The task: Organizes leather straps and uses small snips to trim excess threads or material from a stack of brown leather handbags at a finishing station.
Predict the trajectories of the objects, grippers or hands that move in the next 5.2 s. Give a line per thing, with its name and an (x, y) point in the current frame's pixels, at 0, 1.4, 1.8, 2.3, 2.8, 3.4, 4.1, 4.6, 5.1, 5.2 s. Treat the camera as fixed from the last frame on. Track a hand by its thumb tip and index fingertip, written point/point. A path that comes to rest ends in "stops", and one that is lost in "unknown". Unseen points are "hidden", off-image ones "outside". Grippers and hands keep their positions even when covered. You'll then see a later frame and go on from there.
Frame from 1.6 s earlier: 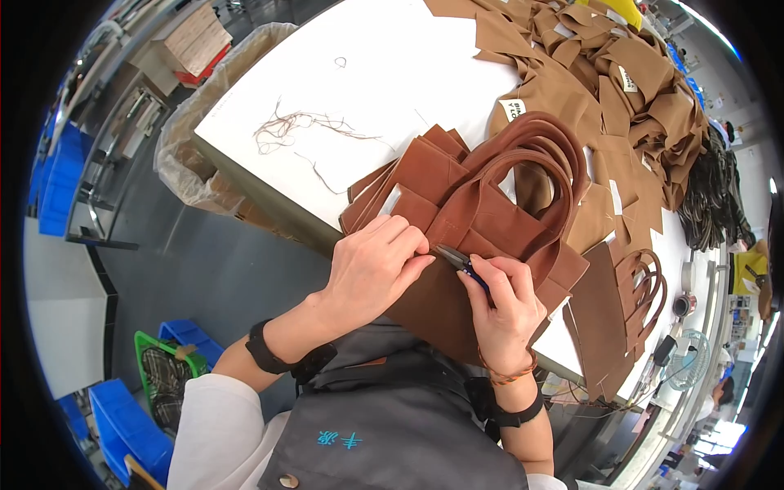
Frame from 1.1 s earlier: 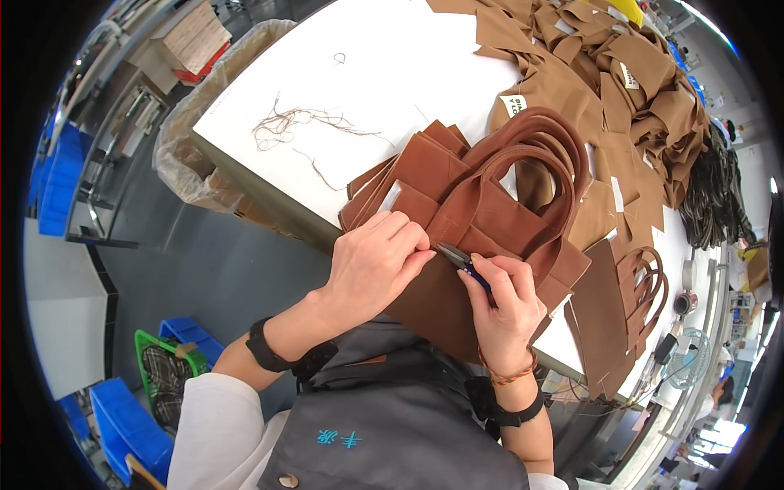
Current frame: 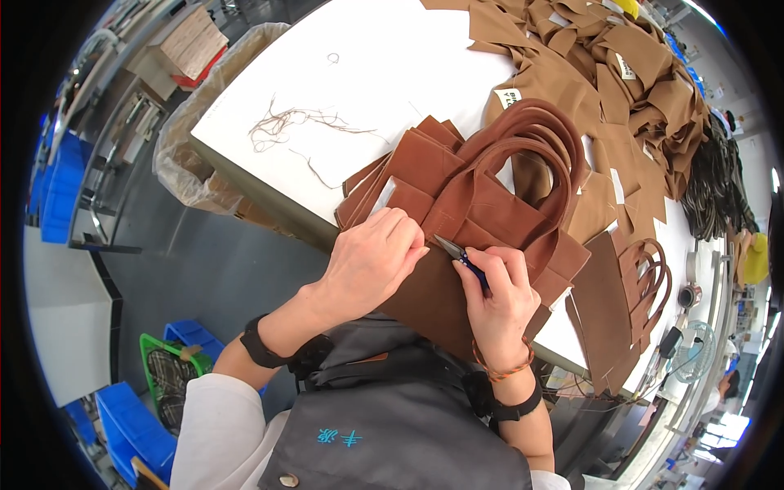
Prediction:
blue-handled thread snips: (464, 258) (576, 281) (562, 285) (550, 284) (539, 283) (551, 279) (548, 273) (545, 270) (569, 266) (571, 263)
left hand: (417, 245)/(407, 243) (497, 274)/(510, 217) (509, 265)/(505, 243) (509, 255)/(503, 240) (513, 256)/(503, 244) (508, 264)/(505, 249) (510, 259)/(508, 257) (511, 260)/(511, 259) (419, 186)/(404, 114) (436, 222)/(437, 155)
right hand: (462, 265)/(474, 256) (558, 277)/(577, 263) (545, 287)/(566, 278) (534, 287)/(551, 279) (531, 287)/(548, 282) (539, 280)/(557, 277) (538, 275)/(556, 270) (538, 272)/(555, 269) (550, 261)/(565, 267) (554, 260)/(568, 270)

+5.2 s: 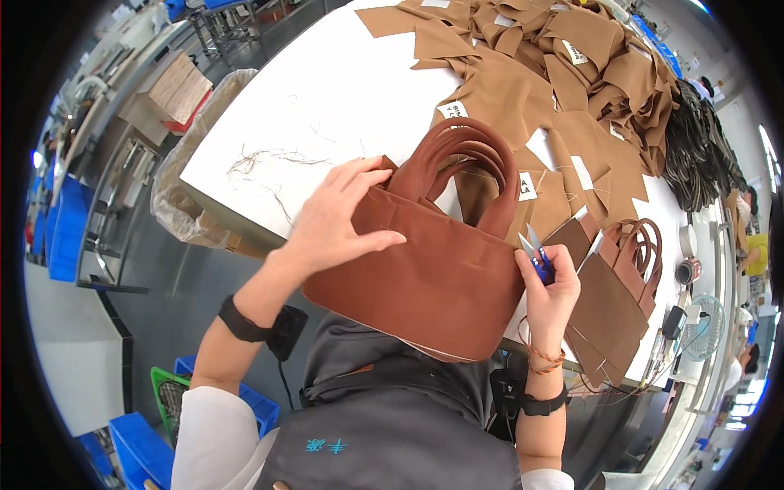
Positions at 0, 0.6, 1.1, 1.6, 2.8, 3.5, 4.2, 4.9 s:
blue-handled thread snips: (537, 255) (487, 258) (445, 250) (435, 252) (450, 232) (437, 233) (498, 231) (535, 265)
left hand: (391, 234)/(384, 172) (393, 243)/(380, 233) (392, 241)/(381, 233) (392, 229)/(383, 217) (398, 217)/(390, 206) (398, 217)/(385, 203) (295, 166)/(292, 139) (483, 259)/(490, 246)
right hand: (519, 255)/(535, 263) (463, 262)/(494, 243) (438, 256)/(450, 242) (433, 258)/(443, 244) (444, 238)/(459, 224) (437, 239)/(448, 226) (479, 236)/(501, 224) (519, 250)/(520, 251)

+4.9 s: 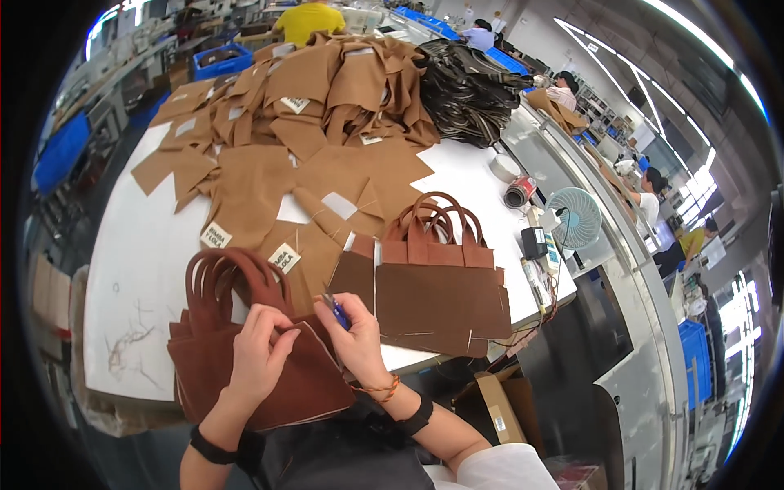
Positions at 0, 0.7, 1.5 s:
blue-handled thread snips: (337, 311) (382, 302) (356, 393)
reddish-brown leather bag panel with handle: (439, 288) (271, 412) (280, 386)
left hand: (290, 336)/(287, 323) (205, 370)/(196, 365) (315, 396)/(312, 394)
right hand: (313, 310)/(318, 309) (360, 296)/(352, 301) (337, 400)/(341, 390)

